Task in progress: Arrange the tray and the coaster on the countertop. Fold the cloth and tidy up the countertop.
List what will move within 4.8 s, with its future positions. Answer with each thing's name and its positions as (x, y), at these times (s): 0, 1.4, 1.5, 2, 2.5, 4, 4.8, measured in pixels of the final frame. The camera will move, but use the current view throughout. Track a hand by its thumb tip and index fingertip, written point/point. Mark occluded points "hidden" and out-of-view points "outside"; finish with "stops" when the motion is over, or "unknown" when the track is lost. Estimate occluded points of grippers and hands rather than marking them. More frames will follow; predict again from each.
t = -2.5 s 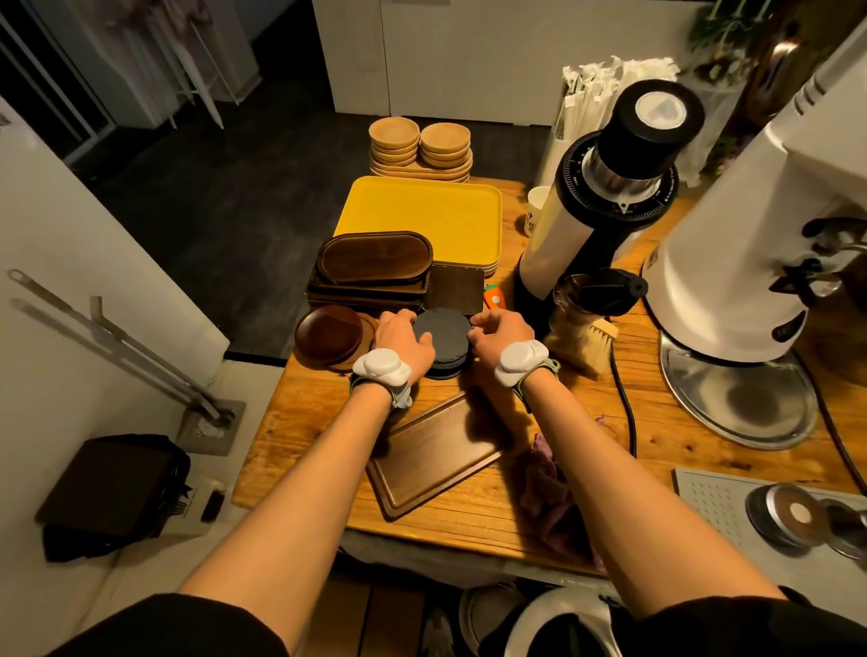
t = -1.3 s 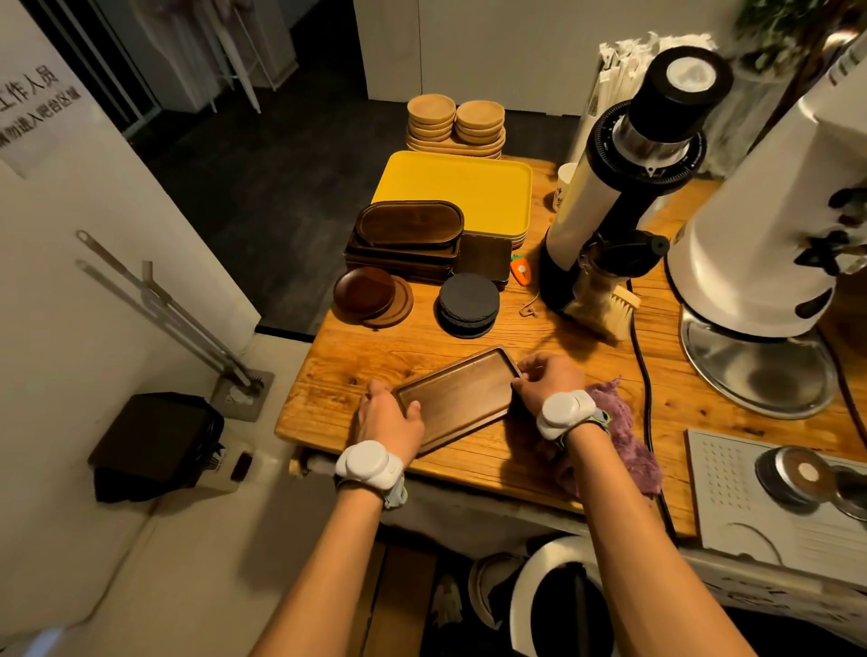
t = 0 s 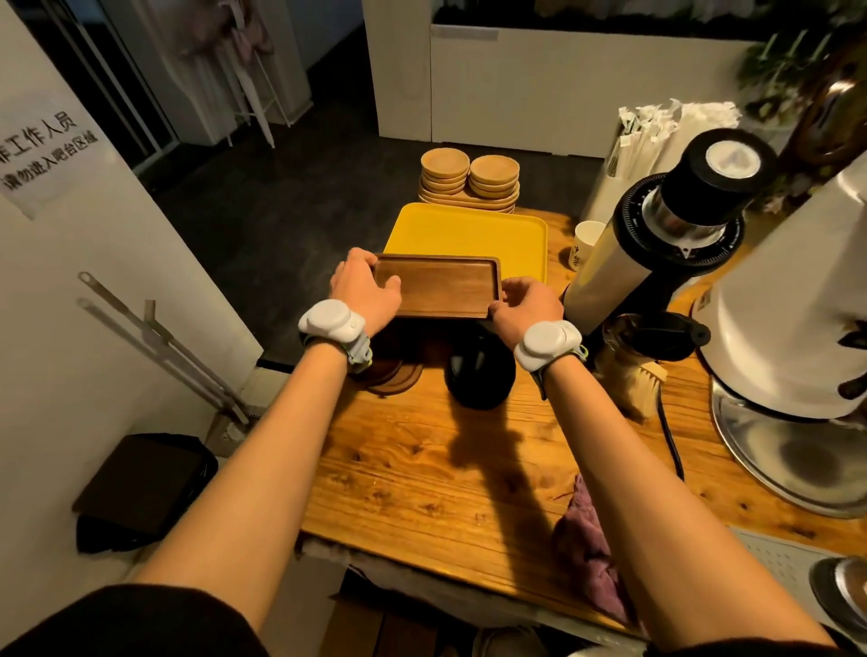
purple cloth: (591, 549) (591, 549) (591, 549) (662, 588) (587, 552) (496, 544) (440, 535)
left hand: (397, 274)/(375, 261) (484, 366)/(477, 348) (521, 418)/(512, 396) (612, 540)/(613, 492) (534, 528)/(551, 485) (449, 514)/(472, 495) (411, 500)/(429, 479)
right hand: (496, 301)/(506, 281) (520, 375)/(523, 367) (543, 405)/(545, 394) (620, 568)/(644, 499) (549, 569)/(565, 483) (479, 542)/(492, 487) (437, 531)/(457, 480)

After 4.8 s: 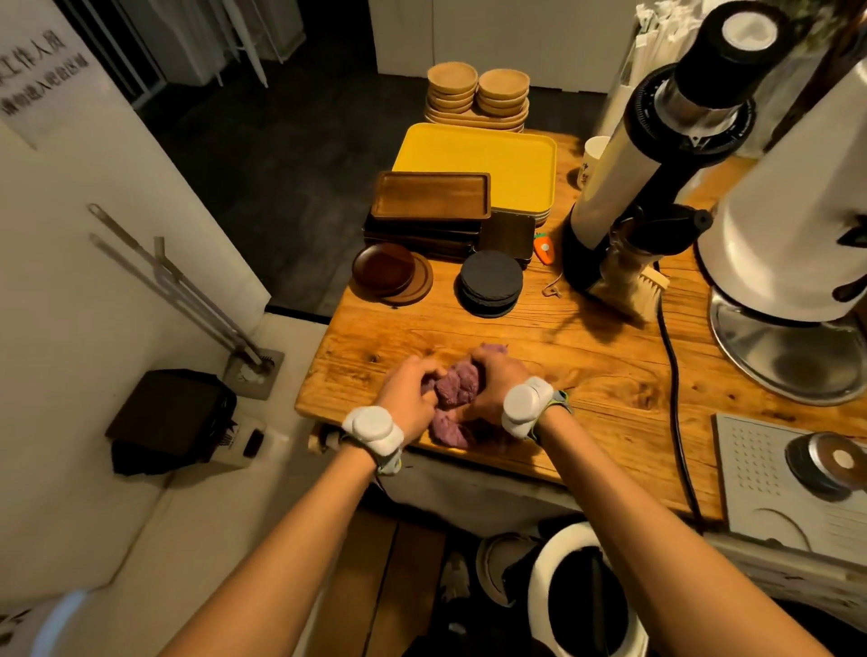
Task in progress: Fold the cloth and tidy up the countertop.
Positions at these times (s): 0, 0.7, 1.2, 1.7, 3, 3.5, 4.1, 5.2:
purple cloth: (457, 396) (421, 339) (402, 369) (355, 354) (553, 398) (622, 402) (657, 434) (638, 418)
left hand: (427, 390)/(443, 373) (393, 334)/(411, 329) (373, 376)/(393, 369) (330, 353)/(346, 342) (526, 388)/(540, 378) (599, 392)/(599, 369) (652, 394)/(625, 406) (619, 345)/(592, 288)
right hand: (451, 414)/(469, 373) (413, 346)/(424, 313) (398, 388)/(413, 354) (344, 366)/(359, 335) (541, 411)/(557, 373) (613, 424)/(630, 377) (669, 409)/(688, 394) (685, 417)/(681, 417)

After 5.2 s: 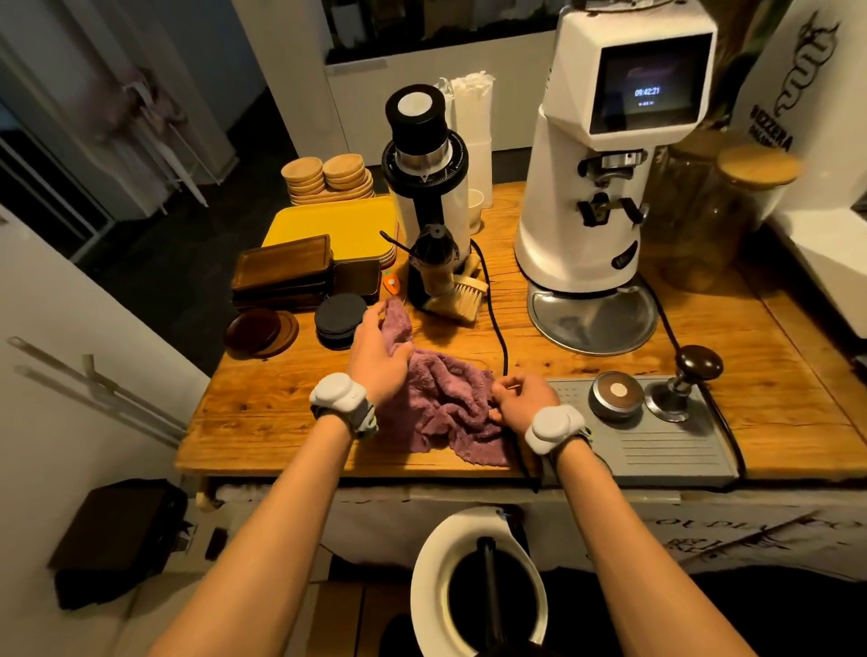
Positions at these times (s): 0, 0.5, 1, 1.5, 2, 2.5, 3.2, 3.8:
purple cloth: (440, 397) (436, 367) (434, 351) (456, 347) (464, 348) (482, 357) (486, 355) (484, 348)
left hand: (409, 341)/(382, 302) (432, 275)/(421, 231) (386, 273)/(389, 258) (398, 347)/(383, 317) (384, 315)/(367, 354) (469, 300)/(458, 350) (449, 328)/(445, 344) (470, 331)/(443, 311)
right hand: (494, 388)/(493, 390) (472, 355)/(472, 375) (494, 340)/(507, 318) (513, 342)/(514, 309) (531, 299)/(528, 305) (496, 312)/(486, 332) (503, 334)/(498, 332) (508, 337)/(515, 343)

